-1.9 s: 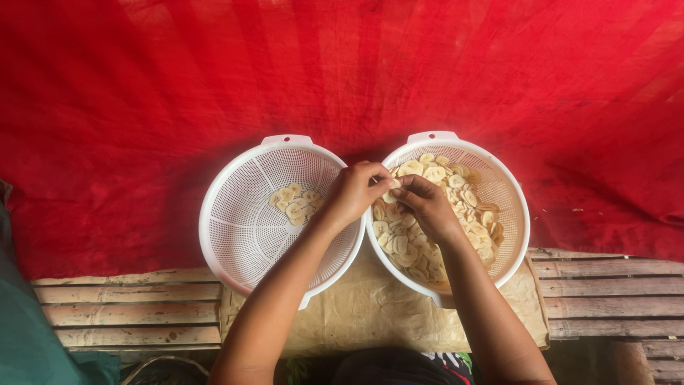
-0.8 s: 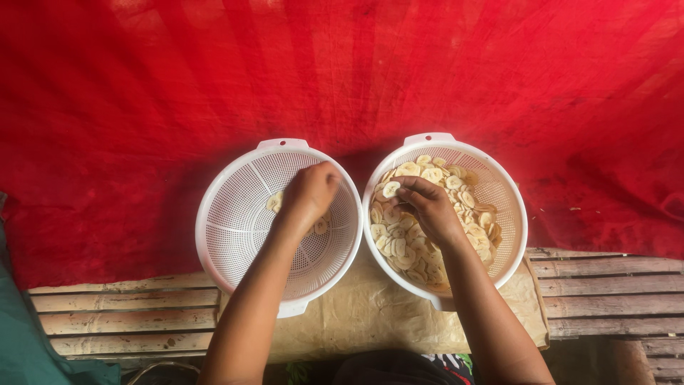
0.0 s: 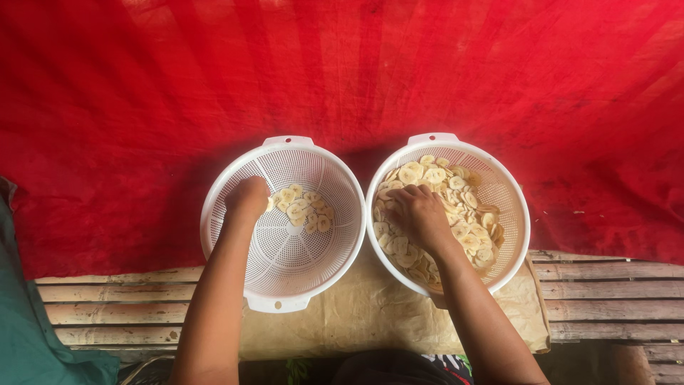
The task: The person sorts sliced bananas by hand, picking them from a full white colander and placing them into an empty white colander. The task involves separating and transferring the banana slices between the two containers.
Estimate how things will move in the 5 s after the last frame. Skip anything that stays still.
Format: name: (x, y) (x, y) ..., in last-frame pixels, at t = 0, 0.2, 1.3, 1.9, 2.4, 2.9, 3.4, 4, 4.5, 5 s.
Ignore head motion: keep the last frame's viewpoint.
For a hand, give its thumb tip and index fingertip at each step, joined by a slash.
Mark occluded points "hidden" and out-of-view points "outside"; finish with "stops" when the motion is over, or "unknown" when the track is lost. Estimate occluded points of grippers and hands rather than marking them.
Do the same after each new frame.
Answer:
small banana slice: hidden hidden (393, 186) (329, 189) (274, 199) (271, 218) stops
pale round banana slice: hidden hidden (395, 198) (403, 191) (399, 192) (398, 191) (398, 192) (387, 193) (299, 193) (300, 193)
left hand: (266, 191)/(262, 194) (266, 194)/(262, 196) (394, 189)/(395, 181) (338, 173)/(336, 165) (275, 202)/(279, 194) (265, 207)/(262, 205) (267, 205)/(264, 202) (385, 191)/(384, 188) (296, 186)/(296, 188) (318, 166)/(322, 161)
right hand: (387, 211)/(390, 195) (388, 212)/(389, 195) (406, 189)/(404, 171) (406, 188)/(403, 181) (404, 190)/(402, 184) (403, 191)/(400, 182) (403, 192)/(400, 182) (395, 198)/(391, 191) (400, 194)/(392, 183) (406, 191)/(404, 178)

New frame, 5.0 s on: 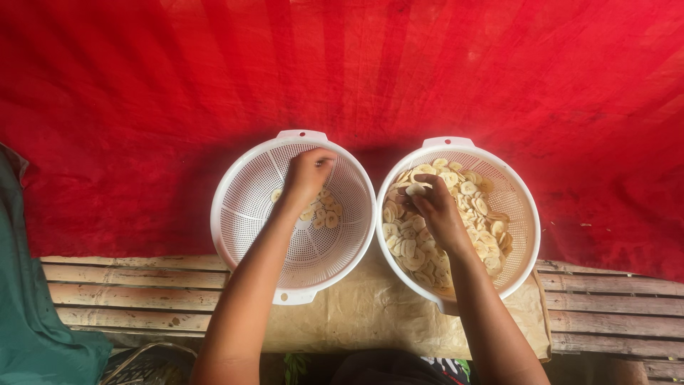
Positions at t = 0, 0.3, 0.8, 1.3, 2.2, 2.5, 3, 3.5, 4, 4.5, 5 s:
thin banana slice: (416, 189) (410, 187) (333, 182) hidden hidden hidden hidden hidden hidden hidden hidden
large banana slice: hidden hidden hidden hidden (402, 196) (402, 194) (396, 197) (403, 197) (400, 194) (399, 194) (348, 188)
left hand: (331, 162)/(335, 158) (406, 190)/(406, 181) (331, 175)/(333, 175) (312, 186)/(319, 187) (394, 196)/(394, 183) (398, 192)/(393, 193) (387, 188)/(389, 189) (401, 194)/(402, 188) (332, 191)/(332, 191) (364, 166)/(365, 167) (351, 181)/(353, 181)
right hand: (417, 191)/(416, 178) (412, 194)/(415, 176) (392, 212)/(406, 194) (385, 219)/(391, 196) (410, 196)/(402, 184) (397, 203)/(395, 191) (412, 189)/(405, 191) stops

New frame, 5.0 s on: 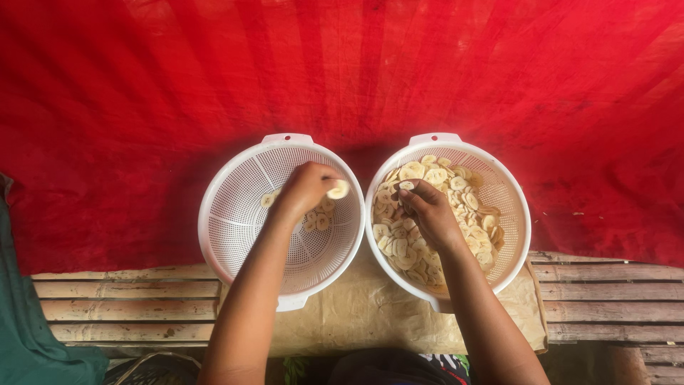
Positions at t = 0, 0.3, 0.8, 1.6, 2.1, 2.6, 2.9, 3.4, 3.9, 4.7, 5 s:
large banana slice: (338, 189) (312, 201) hidden hidden hidden hidden hidden hidden hidden hidden hidden
small banana slice: hidden hidden hidden hidden hidden (397, 198) (397, 198) (345, 182) (311, 185) hidden hidden
pale round banana slice: hidden hidden hidden hidden hidden hidden hidden hidden hidden (404, 192) (368, 185)
left hand: (340, 182)/(342, 182) (310, 200)/(311, 198) (358, 167)/(359, 165) (305, 197)/(304, 198) (299, 183)/(297, 185) (395, 184)/(393, 180) (403, 189)/(401, 193) (344, 175)/(345, 177) (312, 189)/(316, 182) (397, 191)/(396, 188) (368, 178)/(368, 178)

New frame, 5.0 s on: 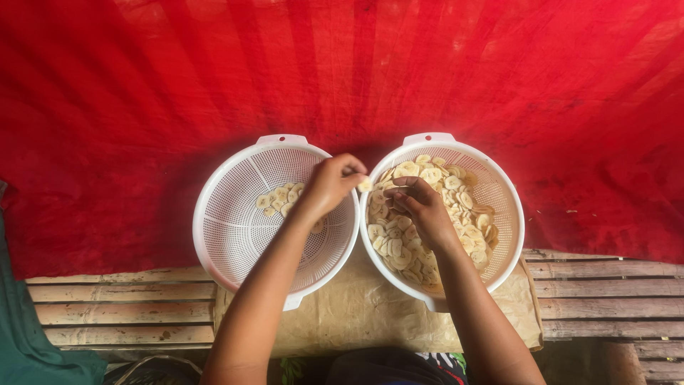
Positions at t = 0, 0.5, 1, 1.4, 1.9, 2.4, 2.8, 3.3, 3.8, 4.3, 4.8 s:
pale round banana slice: (364, 184) (316, 193) hidden hidden hidden hidden hidden hidden hidden hidden hidden
pale round banana slice: hidden hidden hidden (397, 198) (397, 200) (348, 179) (280, 183) stops
left hand: (364, 177)/(365, 177) (319, 193)/(320, 192) (333, 155)/(335, 161) (380, 174)/(381, 173) (398, 204)/(395, 192) (348, 175)/(349, 173) (280, 177)/(280, 177) (268, 171)/(269, 176) (395, 173)/(398, 172) (386, 182)/(386, 172) (382, 184)/(385, 176)
right hand: (400, 192)/(395, 184) (399, 194)/(393, 188) (400, 196)/(393, 185) (403, 201)/(396, 176) (406, 205)/(407, 169) (401, 198)/(396, 182) (394, 207)/(393, 188) (399, 204)/(398, 184) (400, 202)/(410, 177) (385, 216)/(396, 175) (386, 219)/(389, 183)

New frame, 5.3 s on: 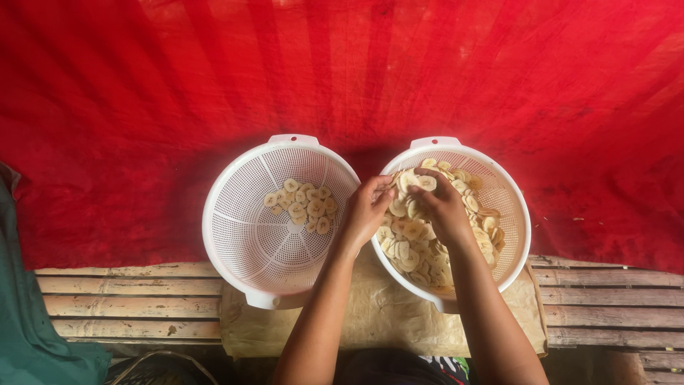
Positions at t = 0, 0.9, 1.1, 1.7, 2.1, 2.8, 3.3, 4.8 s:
large banana slice: (407, 183) (390, 197) (385, 191) (391, 191) (340, 183) (320, 191) hidden hidden
pale round banana slice: (426, 183) (422, 186) (421, 186) (410, 189) (404, 184) (391, 193) (358, 194) hidden
left hand: (393, 190)/(391, 180) (392, 196)/(394, 188) (387, 190)/(388, 194) (387, 192)/(388, 194) (346, 174)/(347, 174) (325, 191)/(323, 187) (329, 214)/(331, 211) (356, 218)/(362, 208)
right hand: (416, 190)/(416, 176) (412, 190)/(409, 174) (407, 194)/(415, 173) (404, 195)/(404, 179) (408, 191)/(408, 183) (400, 198)/(398, 189) (364, 195)/(357, 189) (399, 200)/(402, 197)

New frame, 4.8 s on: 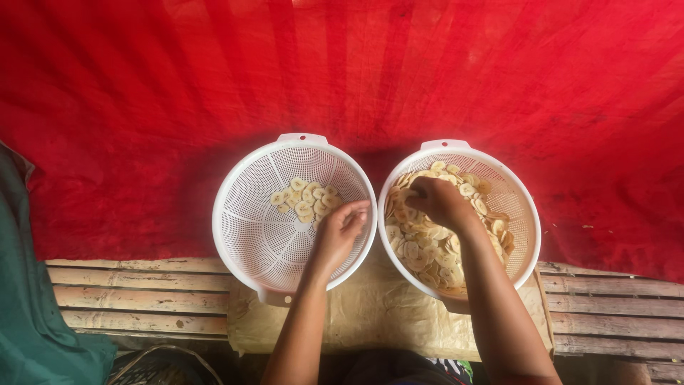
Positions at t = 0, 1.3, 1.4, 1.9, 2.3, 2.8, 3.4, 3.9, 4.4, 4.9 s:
clump of banana slices: hidden (384, 214) (384, 214) (377, 217) (370, 222) (348, 224) (313, 221) (325, 224) (312, 230) (315, 220)
thin banana slice: hidden hidden hidden (386, 205) (379, 212) (364, 208) hidden hidden hidden hidden
left hand: (366, 215)/(372, 205) (388, 204)/(391, 201) (389, 204)/(390, 201) (372, 201)/(385, 198) (366, 204)/(374, 204) (339, 212)/(351, 212) (304, 213)/(309, 210) (319, 209)/(329, 204) (302, 211)/(308, 212) (314, 222)/(301, 201)
right hand: (409, 199)/(411, 196) (397, 204)/(398, 202) (396, 203)/(397, 201) (395, 200)/(393, 198) (385, 203)/(379, 201) (374, 203)/(367, 195) (337, 207)/(335, 206) (337, 208)/(330, 200) (335, 194)/(332, 187) (334, 200)/(326, 190)

